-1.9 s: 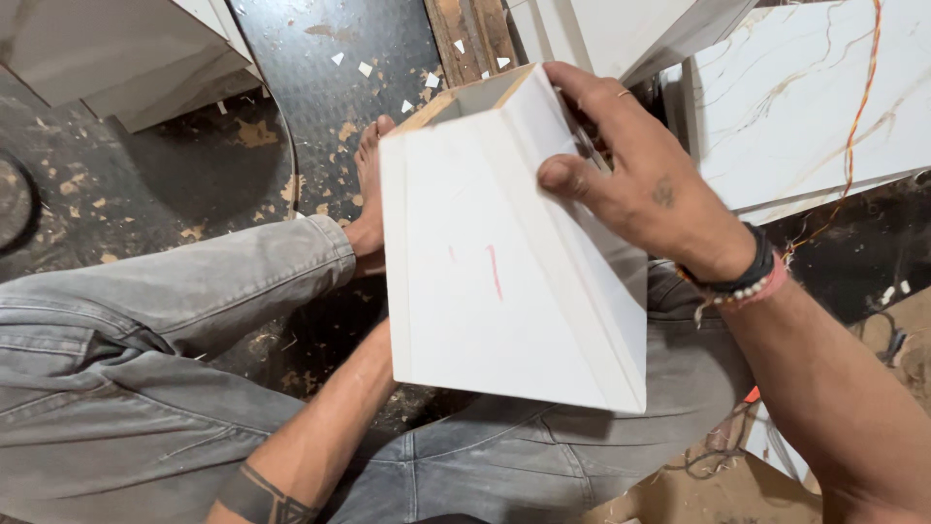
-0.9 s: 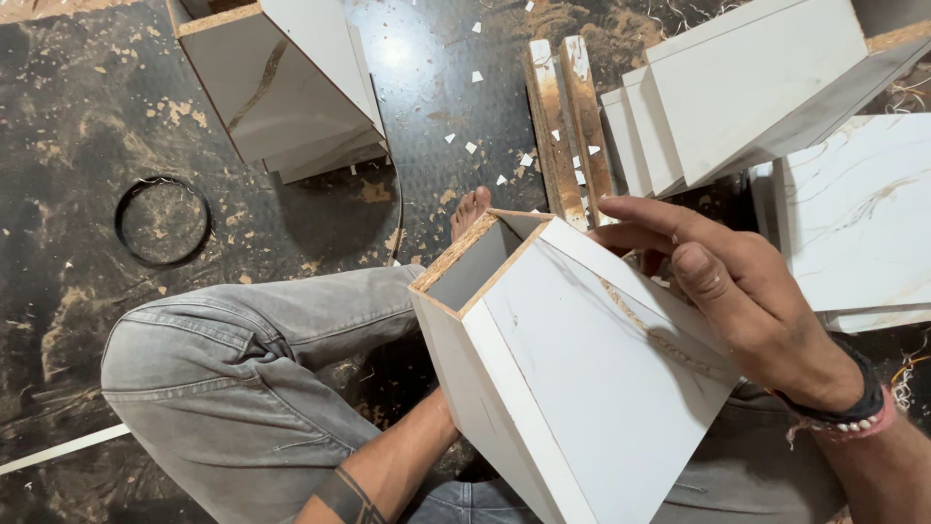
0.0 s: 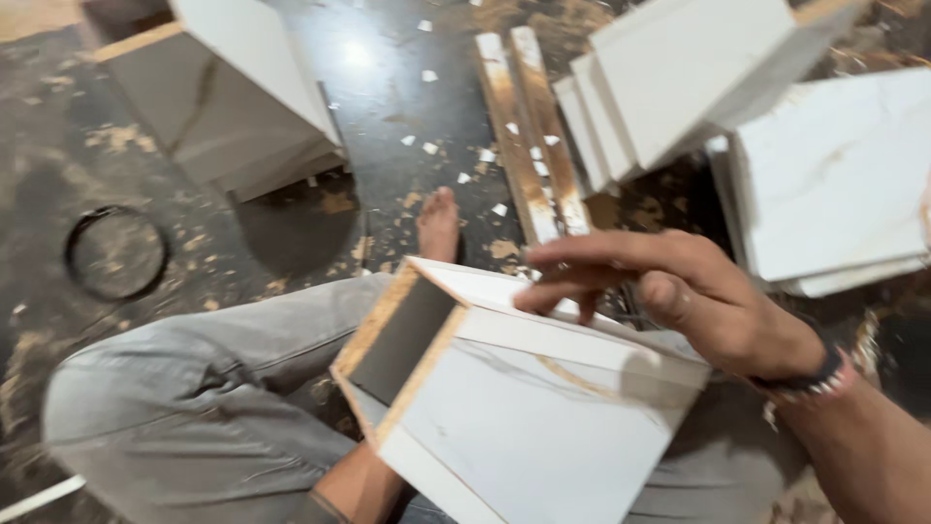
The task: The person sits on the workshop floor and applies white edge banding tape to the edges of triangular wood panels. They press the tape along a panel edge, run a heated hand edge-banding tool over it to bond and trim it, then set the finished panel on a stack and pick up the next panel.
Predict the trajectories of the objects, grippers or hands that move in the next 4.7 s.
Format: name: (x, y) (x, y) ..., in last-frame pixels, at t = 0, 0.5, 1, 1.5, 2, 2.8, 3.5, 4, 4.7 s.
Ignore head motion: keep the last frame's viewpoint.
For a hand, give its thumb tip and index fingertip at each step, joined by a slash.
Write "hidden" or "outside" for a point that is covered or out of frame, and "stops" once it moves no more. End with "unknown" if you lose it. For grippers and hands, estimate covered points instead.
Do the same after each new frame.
white tapered wooden box: (516, 400) (515, 331) outside (760, 7) (697, 32) stops
white tapered wooden box: (211, 95) (211, 95) (211, 95) (211, 95) (211, 95) (211, 95) (223, 76) (389, 248) (504, 207)
long white edge banding tape: (41, 498) (41, 498) (41, 498) (41, 498) (41, 498) outside outside outside (233, 277)
left hand: (483, 308)/(523, 312) (498, 297)/(537, 301) (432, 244)/(471, 243) (468, 255)/(481, 258) (377, 223)/(360, 215) (388, 217)/(386, 187) (199, 64)/(152, 18) (324, 219)/(368, 174) (373, 138)/(373, 108)
right hand: (647, 292)/(550, 251) (565, 403)/(544, 188) (930, 82)/outside (780, 32)/outside (662, 90)/(702, 31) (629, 114)/(630, 92) (612, 137)/(606, 114) (533, 246)/(503, 120) (579, 146)/(576, 144)

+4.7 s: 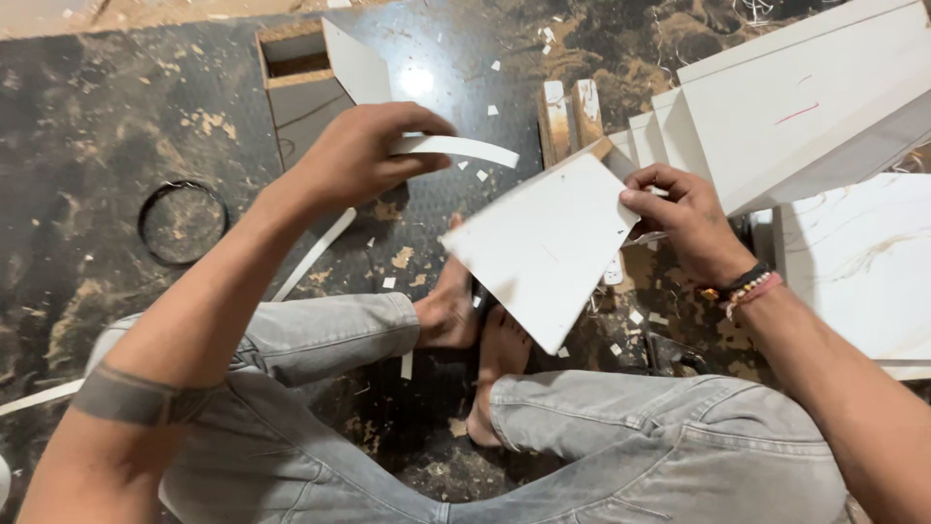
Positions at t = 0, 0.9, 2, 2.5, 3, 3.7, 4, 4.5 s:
white tapered wooden box: (545, 245) (533, 243) (526, 253) (528, 259) (535, 262) stops
long white edge banding tape: (303, 266) (435, 264) (360, 191) (350, 237) (327, 251) (329, 242) (345, 233) (342, 233)
left hand: (443, 164)/(447, 138) (429, 269)/(431, 241) (478, 191)/(477, 175) (512, 196)/(515, 179) (558, 212)/(554, 196) (528, 208)/(526, 197) (563, 214)/(566, 198) (563, 210)/(568, 198)
right hand: (627, 200)/(625, 198) (600, 235)/(605, 229) (600, 238)/(600, 223) (601, 208)/(611, 198) (585, 207)/(586, 197) (595, 206)/(594, 194) stops

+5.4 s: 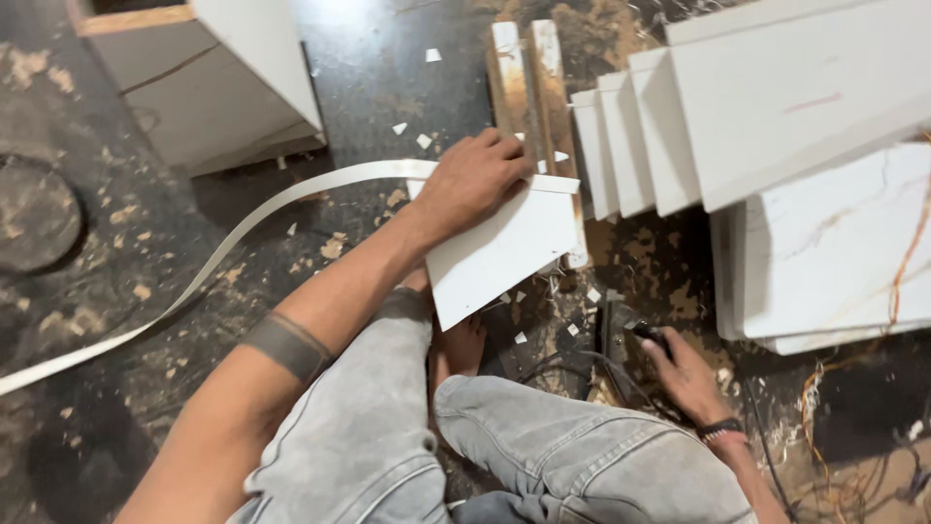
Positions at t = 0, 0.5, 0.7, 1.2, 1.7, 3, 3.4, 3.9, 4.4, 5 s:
white tapered wooden box: (498, 245) (491, 247) (492, 251) (481, 243) (464, 238) (472, 255) (472, 255) (472, 255) (472, 255) (478, 226)
long white edge banding tape: (218, 255) (210, 259) (202, 270) (203, 275) (181, 287) (128, 258) (100, 256) (95, 237) (168, 313) (168, 313)
metal heating iron with black handle: (640, 357) (605, 255) (591, 234) (561, 203) (501, 185) (419, 163) (423, 159) (427, 157) (438, 161) (570, 197)
left hand: (524, 186)/(526, 173) (528, 183)/(525, 176) (528, 183)/(525, 177) (482, 175)/(481, 160) (432, 168)/(433, 154) (405, 153)/(394, 152) (419, 139)/(409, 146) (361, 203)/(357, 187) (411, 151)/(414, 151) (409, 158)/(409, 150)
right hand: (647, 340)/(657, 328) (629, 202)/(637, 213) (621, 178)/(632, 192) (594, 145)/(609, 157) (534, 117)/(544, 131) (453, 86)/(484, 90) (454, 84)/(486, 84) (446, 84)/(479, 74) (461, 86)/(479, 85) (596, 144)/(609, 147)

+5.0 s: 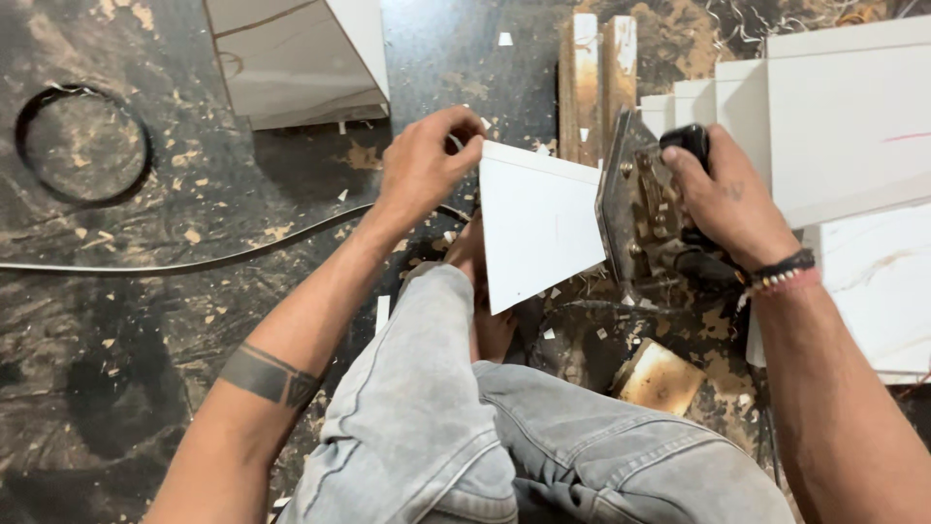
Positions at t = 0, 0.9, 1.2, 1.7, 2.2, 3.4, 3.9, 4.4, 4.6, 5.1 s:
white tapered wooden box: (535, 218) (544, 229) (543, 231) (542, 228) (542, 233) (541, 240) (534, 245) (542, 241) stops
metal heating iron with black handle: (647, 201) (659, 336) stops
left hand: (480, 141)/(479, 133) (492, 166)/(501, 140) (494, 163)/(497, 145) (485, 167)/(486, 147) (484, 161)/(487, 148) (489, 162)/(489, 152) (488, 164)/(484, 157) (521, 162)/(552, 120) (588, 154)/(581, 133) (521, 126)/(507, 139)
right hand: (671, 152)/(681, 157) (680, 294)/(691, 281) (609, 188)/(611, 169) (611, 194)/(614, 174) (608, 199)/(610, 185) (621, 115)/(588, 166) (485, 117)/(507, 143) (606, 123)/(593, 167) (613, 122)/(594, 154) (580, 125)/(589, 146)

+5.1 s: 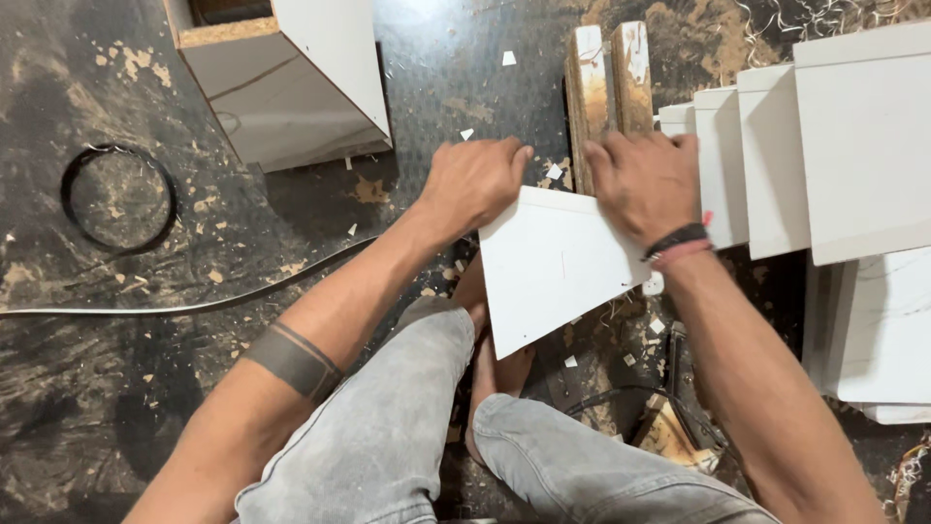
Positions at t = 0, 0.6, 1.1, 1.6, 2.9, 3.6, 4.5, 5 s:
long white edge banding tape: (225, 303) (225, 303) (225, 303) (225, 303) (225, 303) (225, 303) (225, 303) (257, 304)
left hand: (523, 151)/(513, 163) (519, 151)/(498, 172) (518, 149)/(496, 178) (516, 150)/(492, 181) (512, 155)/(495, 174) (515, 198)/(521, 185) (484, 179)/(479, 173) (420, 261)/(429, 223)
right hand: (588, 145)/(602, 163) (635, 98)/(585, 158) (656, 201)/(649, 212) (647, 214)/(664, 217) (585, 170)/(586, 180) (640, 212)/(640, 199) (627, 137)/(614, 128) (697, 299)/(679, 286)

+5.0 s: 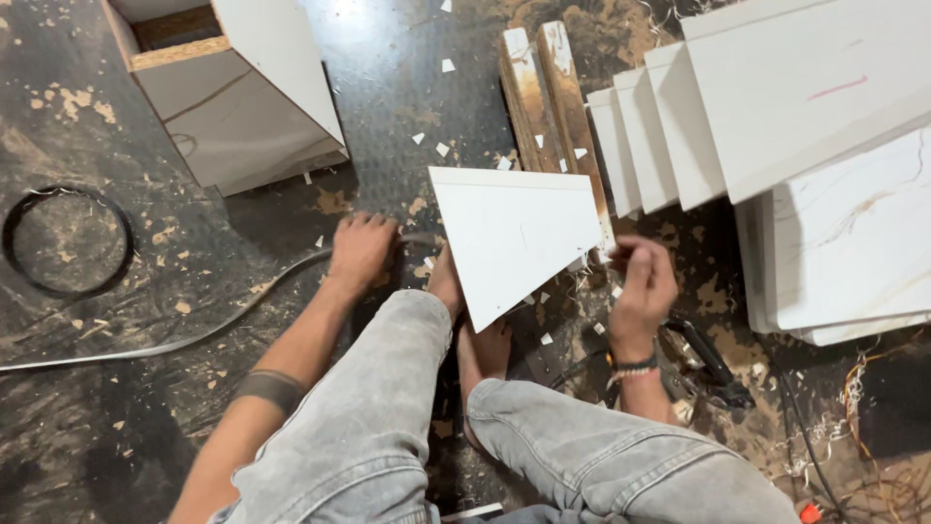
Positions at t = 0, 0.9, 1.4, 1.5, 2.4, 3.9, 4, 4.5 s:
long white edge banding tape: (233, 317) (269, 349) (557, 294) (337, 327) (355, 327) (330, 325) (327, 326) (315, 330)
metal heating iron with black handle: (698, 361) (698, 361) (698, 361) (698, 361) (698, 361) (638, 265) (631, 265) (595, 275)
left hand: (389, 264)/(393, 226) (530, 308)/(525, 298) (495, 311)/(499, 292) (480, 324)/(485, 296) (550, 275)/(553, 269) (546, 270)/(557, 262) (546, 272)/(552, 266) (526, 298)/(523, 294)
right hand: (643, 249)/(626, 243) (591, 276)/(584, 262) (613, 228)/(614, 220) (603, 228)/(607, 217) (606, 230)/(605, 216) (638, 219)/(657, 226) (628, 220)/(652, 226) (590, 240)/(616, 240)

